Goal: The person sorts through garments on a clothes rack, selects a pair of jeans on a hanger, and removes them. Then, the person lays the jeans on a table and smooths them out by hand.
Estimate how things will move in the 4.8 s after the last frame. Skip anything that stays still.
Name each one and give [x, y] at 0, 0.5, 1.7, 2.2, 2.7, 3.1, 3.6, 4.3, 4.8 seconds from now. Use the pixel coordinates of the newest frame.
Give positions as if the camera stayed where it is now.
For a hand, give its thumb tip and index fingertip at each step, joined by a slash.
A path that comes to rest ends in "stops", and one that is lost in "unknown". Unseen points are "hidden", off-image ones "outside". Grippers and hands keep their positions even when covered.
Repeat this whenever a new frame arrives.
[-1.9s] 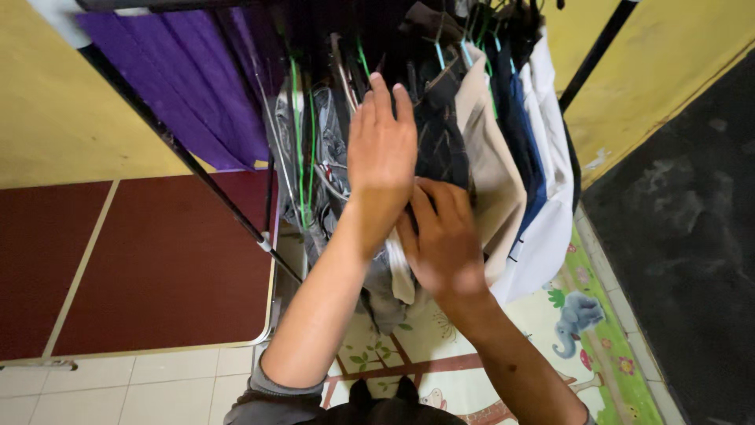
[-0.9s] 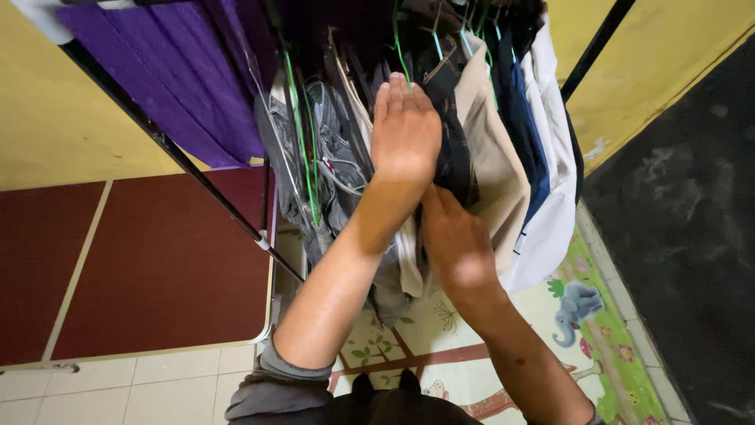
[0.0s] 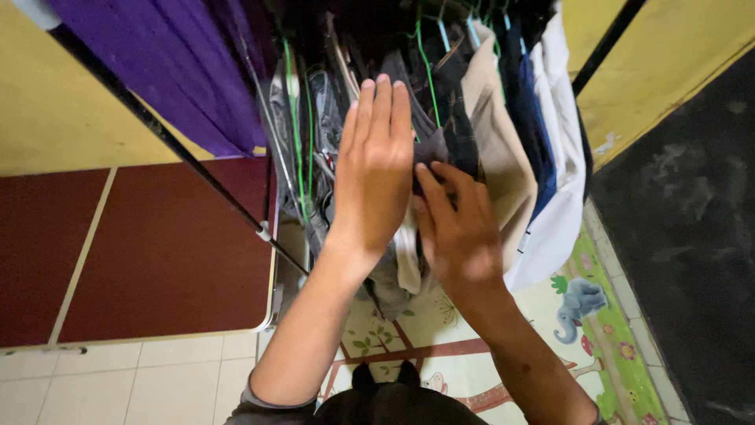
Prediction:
empty green wire hanger: [308, 148] [308, 148] [308, 148] [308, 148] [308, 148] [308, 148] [308, 148] [308, 148] [196, 127]
gray jeans on black hanger: [328, 177] [328, 177] [328, 177] [361, 256] [378, 245] [400, 233] [413, 232] [376, 191] [358, 231]
cream shirt on hanger: [405, 242] [408, 244] [394, 127] [411, 142] [429, 143] [450, 154] [451, 153] [417, 133] [417, 133]
dark gray shirt on green hanger: [427, 142] [444, 148] [465, 148] [457, 163] stops
left hand: [400, 137]/[393, 89] [397, 112]/[370, 74] [439, 128]/[433, 79] [365, 129]/[334, 86] [403, 126]/[371, 94] [431, 119]/[407, 92] [454, 114]/[423, 86] [338, 139]/[321, 118] [306, 152]/[300, 132]
right hand: [419, 200]/[424, 167] [403, 187]/[404, 145] [443, 201]/[451, 164] [367, 203]/[372, 156] [397, 184]/[410, 142] [426, 185]/[440, 145] [448, 183]/[460, 144] [347, 210]/[344, 177] [315, 202]/[319, 192]

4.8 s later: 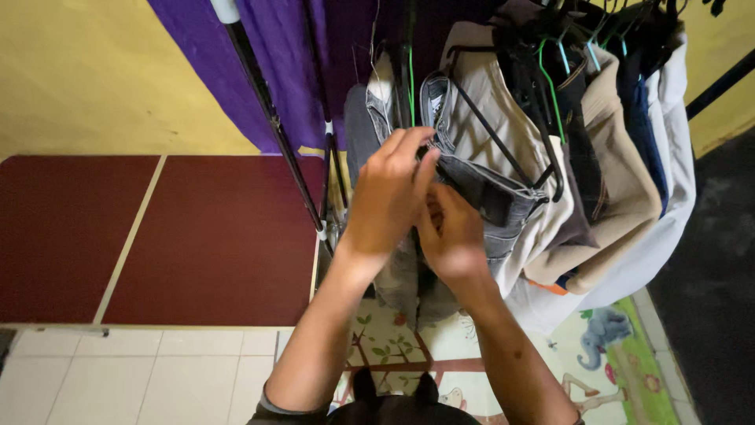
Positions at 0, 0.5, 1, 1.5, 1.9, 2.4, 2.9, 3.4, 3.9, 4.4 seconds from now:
empty green wire hanger: [413, 112] [403, 132] [432, 128] [493, 126] [512, 140] [524, 144] [535, 123] [511, 113] [527, 146] [545, 188]
left hand: [435, 151]/[430, 131] [436, 168]/[435, 147] [458, 168]/[455, 147] [476, 156]/[494, 129] [494, 145]/[486, 107] [488, 182]/[508, 106] [499, 151]/[511, 84] [492, 165]/[499, 96] [482, 208]/[515, 157] [499, 241]/[530, 195]
right hand: [417, 201]/[419, 192] [433, 194]/[438, 191] [460, 179]/[468, 183] [501, 165]/[507, 166] [502, 183]/[506, 151] [521, 170]/[506, 139] [520, 131]/[511, 112] [509, 139]/[499, 117] [506, 223]/[531, 172] [520, 264]/[540, 216]

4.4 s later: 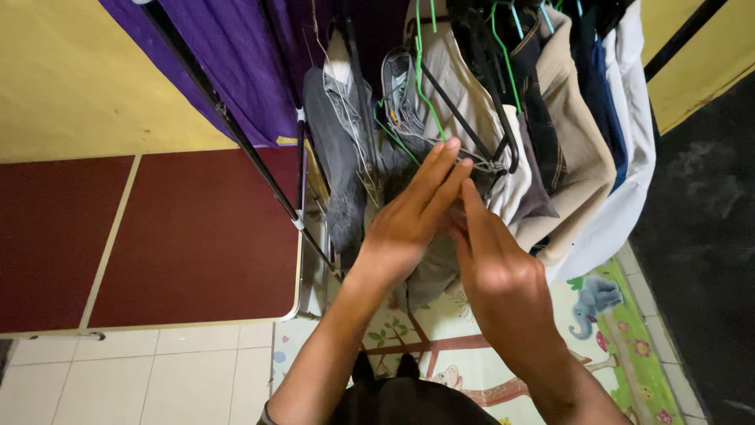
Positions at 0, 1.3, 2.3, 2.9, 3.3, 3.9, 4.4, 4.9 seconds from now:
empty green wire hanger: [439, 148] [527, 231] [497, 214] [457, 215] [427, 220] [427, 217] [422, 214] [418, 152]
left hand: [444, 211]/[465, 160] [502, 259]/[525, 181] [475, 263]/[486, 160] [441, 274]/[410, 267] [459, 279]/[426, 182] [450, 273]/[422, 169] [422, 227]/[404, 142] [423, 196]/[406, 87]
right hand: [459, 232]/[471, 181] [528, 250]/[550, 184] [509, 264]/[522, 162] [447, 274]/[499, 175] [417, 294]/[432, 198] [424, 396]/[419, 346] [432, 276]/[449, 162] [449, 207]/[446, 93]

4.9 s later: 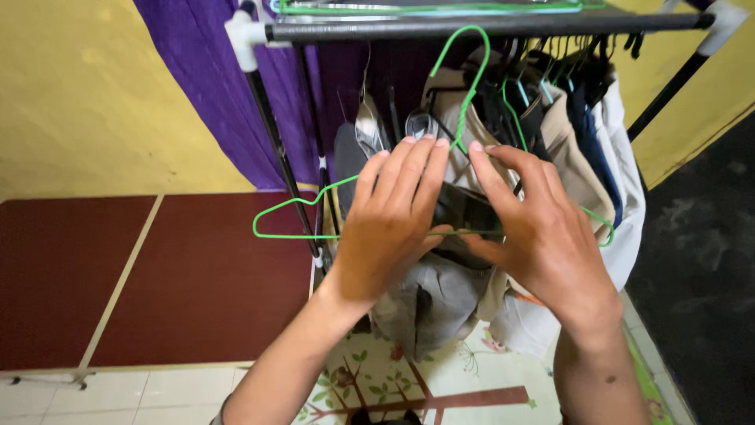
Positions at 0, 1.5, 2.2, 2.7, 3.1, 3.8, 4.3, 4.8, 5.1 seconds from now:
empty green wire hanger: [448, 191] outside outside outside hidden hidden hidden hidden hidden
faded dark jeans on black hanger: [392, 289] [392, 289] [392, 289] [392, 289] [398, 261] [392, 257] [400, 257] [408, 265] [404, 267]
blue-gray trousers on silver wire hanger: [349, 165] [349, 165] [349, 165] [349, 165] [350, 184] [343, 184] [354, 188] [359, 204] [359, 204]
left hand: [444, 231]/[440, 141] [457, 17]/outside [442, 25]/outside [444, 117]/[444, 59] [401, 195]/[398, 184] [375, 194]/[375, 187] [392, 202]/[380, 180] [424, 169]/[412, 147] [436, 153]/[408, 121]
right hand: [468, 241]/[471, 147] [467, 31]/outside [475, 21]/outside [459, 118]/[461, 72] [410, 195]/[412, 183] [413, 176]/[425, 174] [416, 172]/[425, 181] [426, 172]/[433, 176] [428, 197]/[434, 192]

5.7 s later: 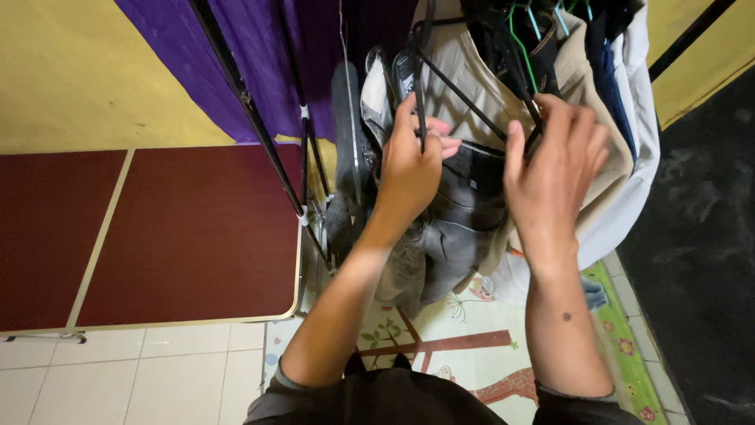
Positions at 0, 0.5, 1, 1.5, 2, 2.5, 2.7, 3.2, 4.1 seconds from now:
gray jeans on black hanger: [466, 201] [454, 205] [458, 205] [456, 204] [437, 221] [384, 264] [370, 279] [383, 311] [415, 378]
faded dark jeans on black hanger: [399, 213] [395, 212] [396, 213] [397, 213] [396, 221] [364, 219] [356, 231] [356, 261] [378, 321]
left hand: [429, 132]/[414, 93] [421, 129]/[408, 100] [431, 135]/[418, 105] [426, 133]/[414, 104] [430, 139]/[413, 111] [420, 177]/[405, 149] [410, 207]/[396, 177] [414, 262]/[407, 232] [389, 289]/[380, 258]
right hand: [512, 129]/[537, 107] [494, 108]/[502, 95] [503, 107]/[510, 94] [506, 107]/[512, 90] [491, 142]/[500, 123] [424, 216]/[431, 195] [397, 257]/[416, 225] [401, 305]/[422, 261] [458, 339]/[458, 318]

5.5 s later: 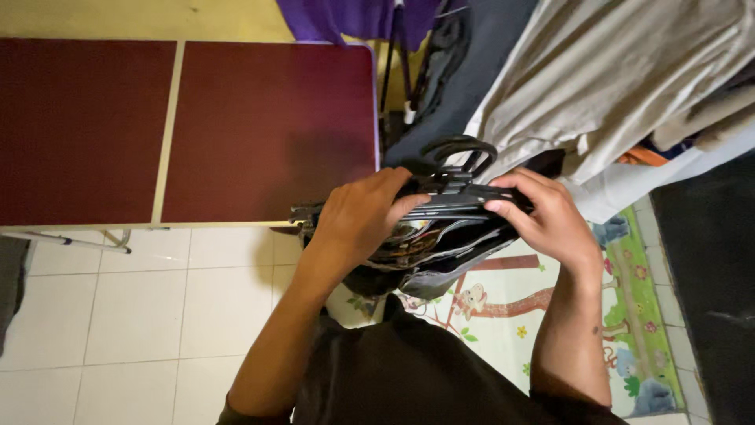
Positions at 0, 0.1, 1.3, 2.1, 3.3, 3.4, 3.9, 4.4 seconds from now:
gray jeans on black hanger: [442, 254] [433, 260] [319, 247] [295, 227] [331, 194] [332, 196] [334, 194] [329, 205]
faded dark jeans on black hanger: [395, 242] [389, 245] [283, 234] [259, 209] [251, 134] [252, 134] [258, 131] [249, 143]
left hand: [425, 200]/[406, 181] [416, 201]/[396, 187] [299, 181]/[280, 169] [269, 141]/[263, 125] [308, 90]/[300, 90] [309, 94]/[302, 94] [312, 105]/[306, 101] [309, 120]/[302, 116]
right hand: [489, 206]/[495, 188] [482, 207]/[488, 190] [375, 187]/[380, 171] [357, 155]/[363, 141] [355, 99]/[355, 91] [353, 102]/[354, 95] [355, 108]/[355, 102] [335, 119]/[335, 111]

